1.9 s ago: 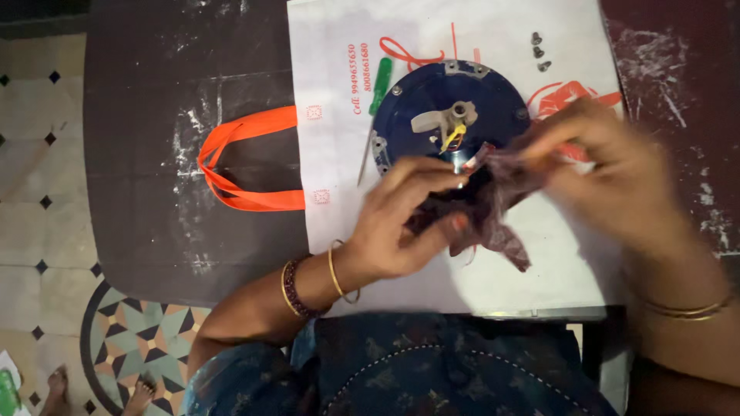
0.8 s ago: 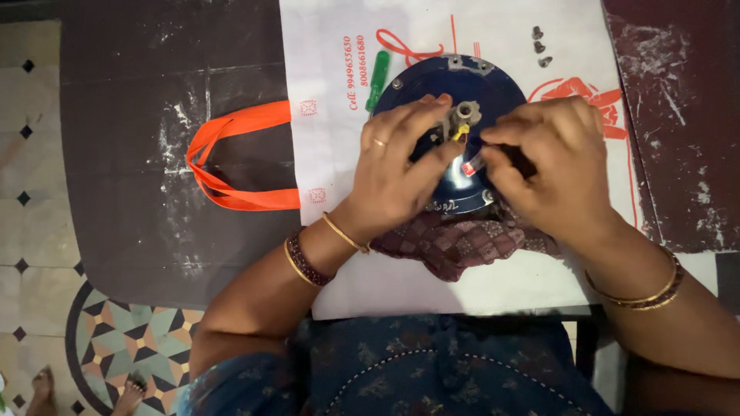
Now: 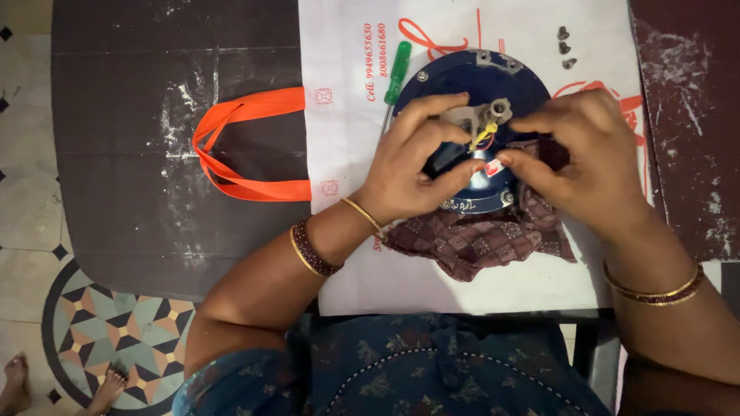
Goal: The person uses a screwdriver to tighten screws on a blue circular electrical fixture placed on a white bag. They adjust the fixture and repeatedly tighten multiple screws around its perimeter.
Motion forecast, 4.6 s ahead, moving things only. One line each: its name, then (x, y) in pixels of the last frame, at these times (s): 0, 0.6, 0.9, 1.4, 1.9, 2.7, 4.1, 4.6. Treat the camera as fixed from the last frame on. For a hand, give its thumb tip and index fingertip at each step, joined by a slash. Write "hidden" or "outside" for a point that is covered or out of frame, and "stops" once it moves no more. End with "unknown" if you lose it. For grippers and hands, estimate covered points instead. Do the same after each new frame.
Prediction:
left hand: (477, 165)/(463, 139) (487, 156)/(512, 145) (492, 161)/(503, 146) (494, 159)/(488, 144) (488, 155)/(494, 150) (491, 150)/(490, 143) (493, 143)/(490, 138) (435, 146)/(453, 113)
right hand: (501, 161)/(522, 132) (515, 168)/(535, 151) (516, 165)/(518, 154) (514, 151)/(501, 156) (510, 143)/(502, 150) (513, 132)/(506, 143) (507, 144)/(505, 142) (518, 135)/(512, 136)

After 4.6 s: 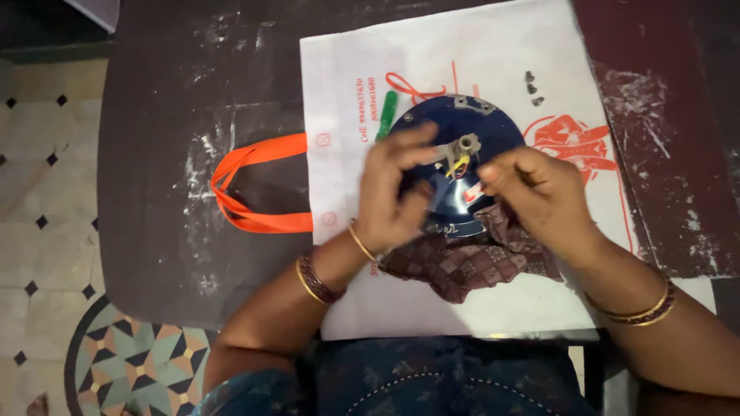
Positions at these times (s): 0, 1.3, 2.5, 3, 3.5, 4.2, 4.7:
green-handled screwdriver: (379, 141) (479, 204) (517, 172) (515, 176) (512, 183) stops
left hand: (418, 182)/(428, 153) (441, 222)/(443, 211) (456, 162)/(440, 121) stops
right hand: (491, 170)/(487, 171) (516, 211)/(509, 183) (537, 188)/(522, 167) (536, 193)/(522, 167) (530, 201)/(516, 170) (521, 195)/(517, 180) (516, 196)/(511, 179)

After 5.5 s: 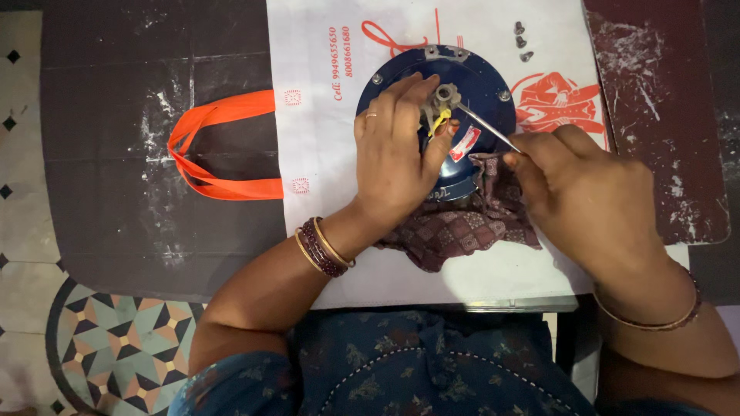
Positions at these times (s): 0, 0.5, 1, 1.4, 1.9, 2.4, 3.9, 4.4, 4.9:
blue circular fan motor housing: (437, 119) (437, 117) (438, 116) (438, 118) (439, 122) (443, 121) (441, 134) stops
green-handled screwdriver: (516, 151) (506, 151) (497, 155) (503, 157) (610, 179) (605, 91) (544, 196) (539, 197) (537, 198)
left hand: (450, 127)/(429, 79) (457, 129)/(435, 75) (456, 132)/(436, 79) (456, 132)/(441, 82) (446, 133)/(438, 84) (415, 112)/(402, 82) (416, 125)/(428, 110) stops
right hand: (509, 158)/(521, 147) (498, 156)/(509, 150) (492, 157)/(485, 165) (499, 169)/(494, 133) (581, 150)/(562, 152) (615, 91)/(576, 85) (550, 219)/(552, 187) (540, 221)/(548, 191) (521, 233)/(550, 203)

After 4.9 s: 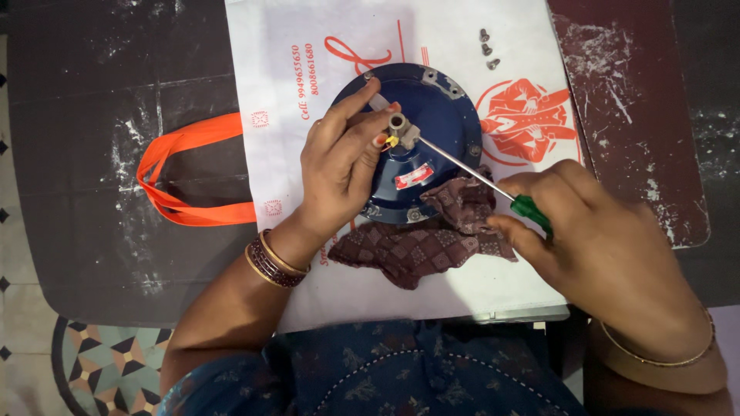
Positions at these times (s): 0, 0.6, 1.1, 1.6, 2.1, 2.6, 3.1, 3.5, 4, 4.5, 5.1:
green-handled screwdriver: (508, 196) (505, 192) (511, 175) (507, 177) (614, 150) (494, 174) (487, 171) (488, 165) (486, 160) (484, 155) (493, 157)
left hand: (382, 136)/(390, 117) (380, 133)/(388, 114) (380, 133)/(388, 112) (376, 131)/(383, 108) (402, 143)/(380, 104) (378, 132)/(377, 90) (385, 135)/(380, 93) (384, 132)/(377, 90) (383, 133)/(376, 90) (385, 135)/(386, 104) (387, 134)/(385, 98)
right hand: (494, 233)/(521, 200) (501, 212)/(509, 194) (496, 200)/(529, 177) (494, 195)/(504, 176) (588, 166)/(571, 147) (510, 196)/(482, 151) (503, 205)/(485, 157) (502, 199)/(490, 156) (505, 190)/(482, 146) (514, 158)/(479, 142) (508, 173)/(496, 147)

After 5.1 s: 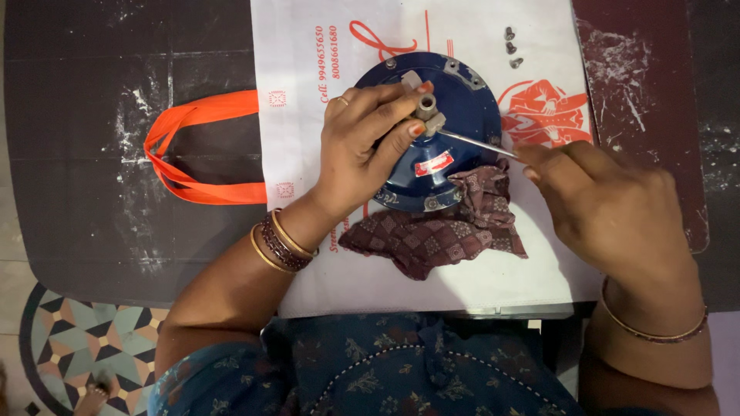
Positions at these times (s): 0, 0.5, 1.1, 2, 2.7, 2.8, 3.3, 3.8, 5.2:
blue circular fan motor housing: (425, 128) (425, 130) (420, 126) (422, 124) (425, 116) (423, 101) (402, 63) (408, 69) (402, 66)
green-handled screwdriver: (521, 158) (524, 159) (624, 117) (545, 143) (482, 135) (481, 124) (527, 90) (542, 84) (560, 36)
maroon checkered cloth: (439, 232) (439, 232) (439, 232) (439, 232) (439, 232) (445, 223) (452, 194) (478, 184) (235, 122)
left hand: (422, 128)/(424, 92) (421, 127)/(423, 94) (431, 153)/(416, 88) (436, 142)/(417, 81) (430, 120)/(416, 63) (425, 101)/(409, 45) (384, 65)/(378, 5) (453, 221)/(490, 185) (435, 96)/outside
right hand: (534, 175)/(527, 148) (524, 175)/(531, 158) (641, 97)/(644, 111) (554, 163)/(544, 151) (482, 158)/(490, 132) (486, 152)/(495, 123) (511, 115)/(528, 104) (538, 99)/(530, 110) (543, 55)/(544, 58)

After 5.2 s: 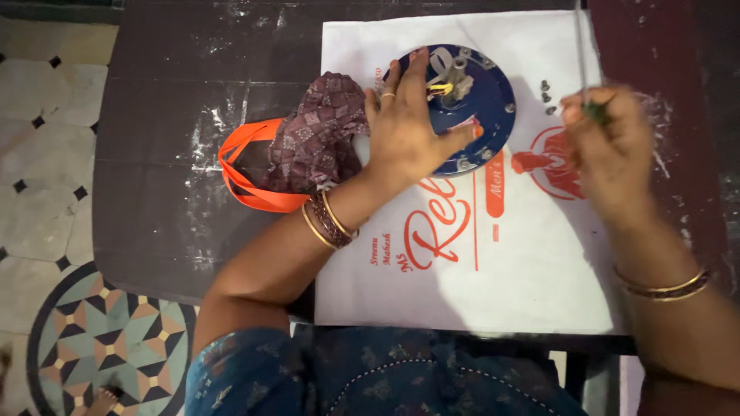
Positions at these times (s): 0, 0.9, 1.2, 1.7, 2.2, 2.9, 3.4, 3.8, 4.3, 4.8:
blue circular fan motor housing: (449, 109) (464, 110) stops
green-handled screwdriver: (585, 92) (694, 119) (551, 151) (556, 136) (533, 145) (524, 149) (522, 146) (522, 148) (517, 147) (518, 163)
left hand: (475, 134)/(420, 54) (460, 113)/(435, 54) (458, 118)/(441, 51) (467, 116)/(464, 38) (454, 107)/(461, 44) (462, 105)/(460, 41) (464, 107)/(458, 46) (461, 106)/(456, 48) (463, 106)/(457, 46) (461, 104)/(451, 49)
right hand: (571, 106)/(572, 109) (649, 143)/(658, 112) (550, 167)/(539, 128) (552, 162)/(558, 122) (537, 172)/(547, 137) (528, 175)/(531, 144) (522, 174)/(526, 142) (532, 169)/(526, 144) (520, 175)/(523, 142) (515, 175)/(511, 156)

